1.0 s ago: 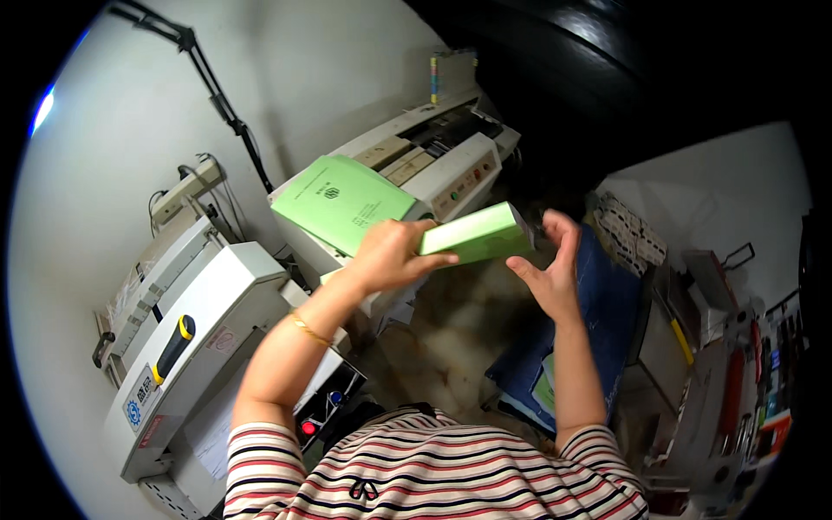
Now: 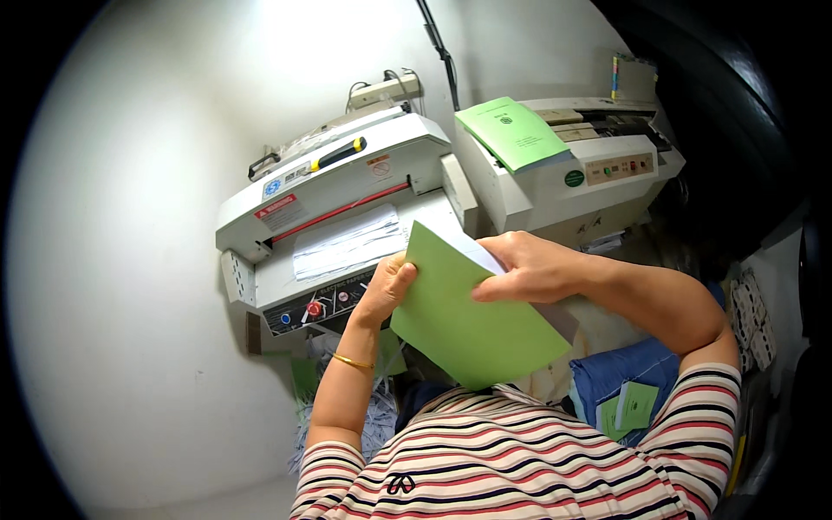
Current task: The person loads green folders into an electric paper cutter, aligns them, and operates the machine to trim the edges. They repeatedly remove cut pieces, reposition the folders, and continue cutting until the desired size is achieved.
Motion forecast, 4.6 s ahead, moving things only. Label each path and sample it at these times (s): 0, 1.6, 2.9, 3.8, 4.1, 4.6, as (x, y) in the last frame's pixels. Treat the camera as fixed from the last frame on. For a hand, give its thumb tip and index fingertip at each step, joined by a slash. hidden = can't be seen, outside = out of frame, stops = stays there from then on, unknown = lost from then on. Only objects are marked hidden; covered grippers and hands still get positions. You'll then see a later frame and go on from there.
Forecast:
thick green bound booklet: (476, 312) (522, 235) (374, 245) (337, 162) stops
stack of white paper strips: (348, 242) (348, 242) (309, 258) (348, 233) (352, 228) (356, 226)
left hand: (412, 263)/(432, 262) (498, 216)/(446, 178) (363, 264)/(354, 247) (360, 246)/(343, 230) (357, 241)/(336, 228) (354, 240)/(324, 224)
right hand: (481, 291)/(476, 275) (545, 279)/(538, 257) (388, 263)/(393, 254) (370, 224)/(376, 215) (367, 220)/(370, 209) (373, 213)/(376, 203)

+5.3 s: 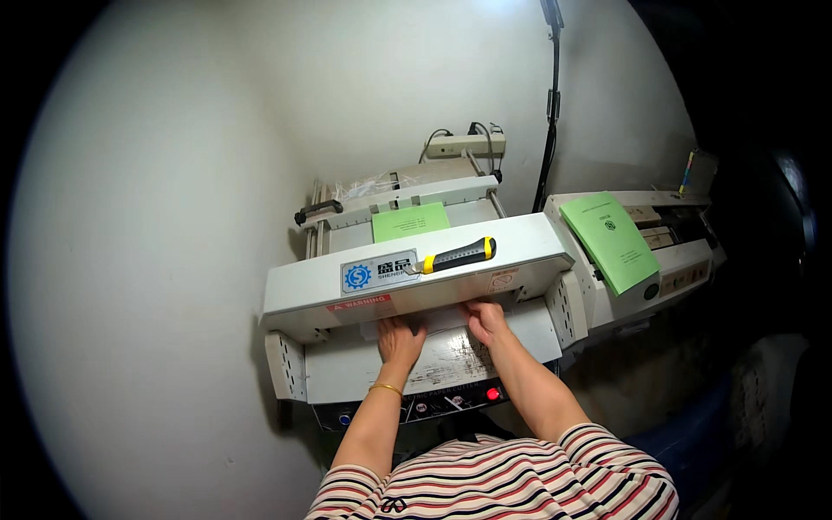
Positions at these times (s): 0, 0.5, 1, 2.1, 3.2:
left hand: (425, 325)/(392, 305) (392, 358)/(373, 339) (372, 433)/(345, 418) (379, 438)/(347, 422) (381, 437)/(348, 422)
right hand: (468, 301)/(468, 286) (489, 358)/(477, 355) (529, 388)/(556, 382) (547, 384)/(571, 364) (547, 377)/(568, 358)

